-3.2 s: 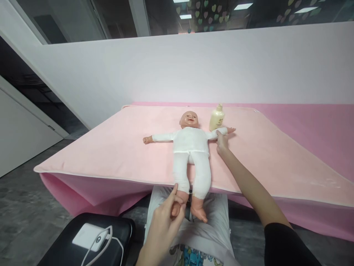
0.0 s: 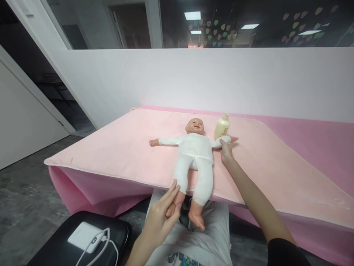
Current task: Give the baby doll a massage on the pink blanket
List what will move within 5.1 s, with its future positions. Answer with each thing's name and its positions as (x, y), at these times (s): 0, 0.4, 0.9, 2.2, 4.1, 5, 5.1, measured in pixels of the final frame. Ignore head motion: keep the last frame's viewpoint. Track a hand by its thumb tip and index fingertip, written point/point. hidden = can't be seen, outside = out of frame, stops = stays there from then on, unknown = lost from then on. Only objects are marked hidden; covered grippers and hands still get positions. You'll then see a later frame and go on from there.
left hand: (177, 206)/(182, 186) (184, 158)/(189, 148) (177, 193)/(181, 174) (179, 197)/(186, 184) (178, 209)/(192, 203) (174, 205)/(177, 198) (167, 204)/(170, 197)
right hand: (220, 140)/(222, 138) (211, 145)/(208, 138) (213, 142)/(214, 138) (219, 141)/(221, 138) unknown

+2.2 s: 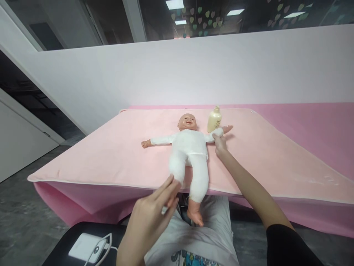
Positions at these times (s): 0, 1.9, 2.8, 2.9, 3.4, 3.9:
left hand: (173, 198)/(180, 183) (173, 211)/(187, 202) (170, 206)/(172, 198) (162, 207)/(164, 199) (177, 154)/(176, 149) (162, 209)/(163, 197)

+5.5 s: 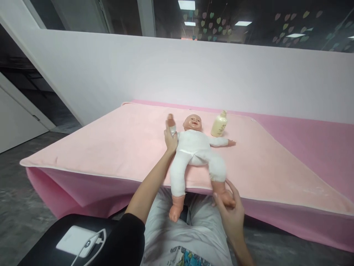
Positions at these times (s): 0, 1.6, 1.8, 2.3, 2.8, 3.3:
left hand: (174, 133)/(166, 122) (178, 135)/(171, 126) (172, 132)/(158, 128) (179, 138)/(184, 128) (175, 134)/(164, 122) (178, 139)/(183, 127)
right hand: (216, 194)/(224, 181) (206, 190)/(209, 175) (202, 210)/(204, 193) (202, 158)/(204, 146) (208, 199)/(209, 182) (205, 149)/(205, 139)

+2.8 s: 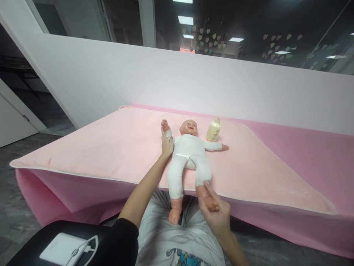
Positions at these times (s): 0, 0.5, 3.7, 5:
left hand: (172, 137)/(162, 126) (175, 142)/(180, 132) (176, 143)/(180, 135) (170, 136)/(166, 131)
right hand: (202, 199)/(203, 183) (199, 152)/(200, 143) (201, 148)/(202, 144) (206, 198)/(203, 188)

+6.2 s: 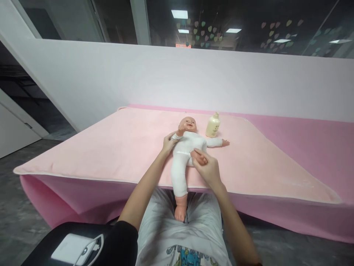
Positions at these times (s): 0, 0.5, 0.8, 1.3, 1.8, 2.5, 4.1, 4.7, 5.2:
left hand: (179, 139)/(180, 134) (160, 133)/(165, 132) (165, 132)/(169, 132) (179, 139)/(177, 135) (173, 134)/(170, 133) (147, 133)/(147, 131) (150, 132)/(149, 131) (144, 131)/(147, 131) (146, 133)/(150, 133)
right hand: (194, 159)/(194, 150) (210, 202)/(212, 187) (219, 159)/(215, 159) (200, 141)/(199, 139) (204, 136)/(203, 134) (226, 136)/(224, 140) (225, 134)/(224, 140) (232, 135)/(225, 139) (230, 136)/(224, 140)

